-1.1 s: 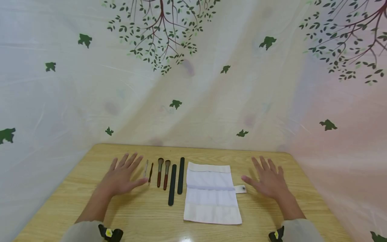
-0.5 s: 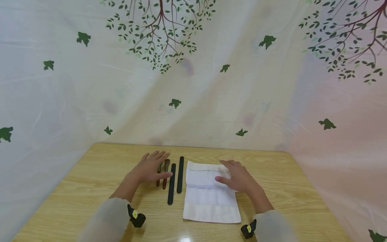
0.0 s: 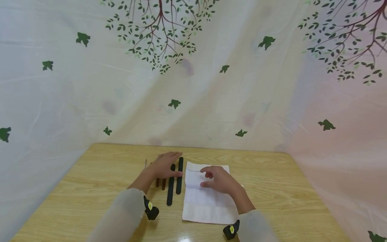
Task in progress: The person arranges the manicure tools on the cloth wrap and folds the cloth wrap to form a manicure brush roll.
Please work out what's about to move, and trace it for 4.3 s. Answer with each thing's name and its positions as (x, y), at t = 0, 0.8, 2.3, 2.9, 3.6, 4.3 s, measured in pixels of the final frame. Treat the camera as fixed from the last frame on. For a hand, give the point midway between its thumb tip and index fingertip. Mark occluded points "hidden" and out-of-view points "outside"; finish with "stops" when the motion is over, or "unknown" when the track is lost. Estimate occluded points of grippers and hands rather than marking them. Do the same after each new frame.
black nail file: (180, 175) (180, 175) (179, 169) (186, 160) (191, 165) (191, 173)
left hand: (183, 163) (186, 163) (183, 157) (187, 142) (192, 148) (193, 156)
right hand: (200, 179) (191, 185) stops

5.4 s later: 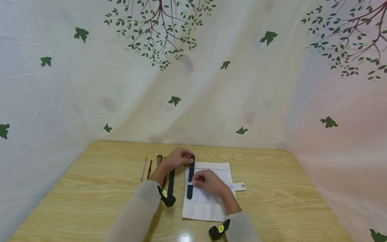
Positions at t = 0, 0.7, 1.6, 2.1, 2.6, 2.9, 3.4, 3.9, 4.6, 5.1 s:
black nail file: (191, 177) (191, 180) (191, 182) (191, 184) stops
left hand: (194, 158) (194, 158) (194, 165) (194, 167) (194, 170) (193, 171) (192, 171) (192, 171) (192, 171) (187, 165)
right hand: (193, 183) (193, 182) (194, 182) (194, 182) (194, 182) (194, 182) (194, 182) (200, 182) (203, 186) (204, 185)

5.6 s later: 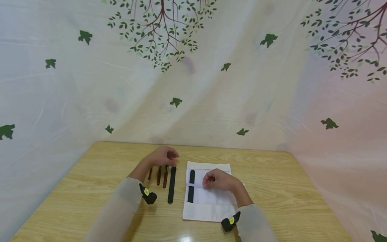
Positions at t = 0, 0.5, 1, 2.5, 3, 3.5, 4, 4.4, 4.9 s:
black nail file: (172, 184) (172, 184) (173, 183) (178, 182) (178, 178) (178, 173) (179, 162) (187, 161) (193, 159)
left hand: (178, 161) (177, 164) (178, 166) (177, 166) (177, 160) (177, 152) (178, 142) (183, 138) (190, 137)

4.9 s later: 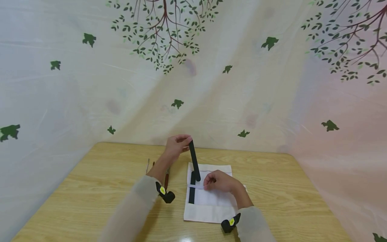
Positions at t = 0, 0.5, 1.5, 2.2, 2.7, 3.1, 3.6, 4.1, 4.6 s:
black nail file: (195, 160) (198, 165) (201, 171) (201, 176) (201, 179) (201, 182) stops
left hand: (192, 138) (196, 141) (202, 153) (202, 159) (202, 160) (202, 164) stops

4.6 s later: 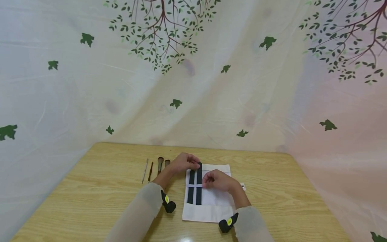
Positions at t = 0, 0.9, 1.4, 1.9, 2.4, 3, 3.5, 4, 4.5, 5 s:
left hand: (200, 164) (200, 167) (200, 169) (200, 170) (200, 171) (200, 171) (200, 171) (201, 170) (193, 160) (176, 161)
right hand: (205, 186) (205, 185) (205, 186) (205, 185) (205, 186) (210, 186) (213, 189) stops

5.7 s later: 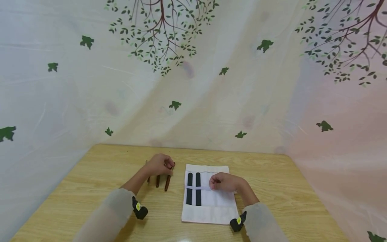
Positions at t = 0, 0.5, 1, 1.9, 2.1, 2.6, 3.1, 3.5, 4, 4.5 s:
brush with red-brown handle: (169, 177) (172, 176) (180, 170) (204, 169) (206, 171) (207, 175) (208, 178) (208, 181) (209, 183) (209, 188)
left hand: (174, 170) (178, 169) (184, 162) (202, 160) (205, 162) (206, 162) (208, 165) (209, 169) (210, 171) (209, 173)

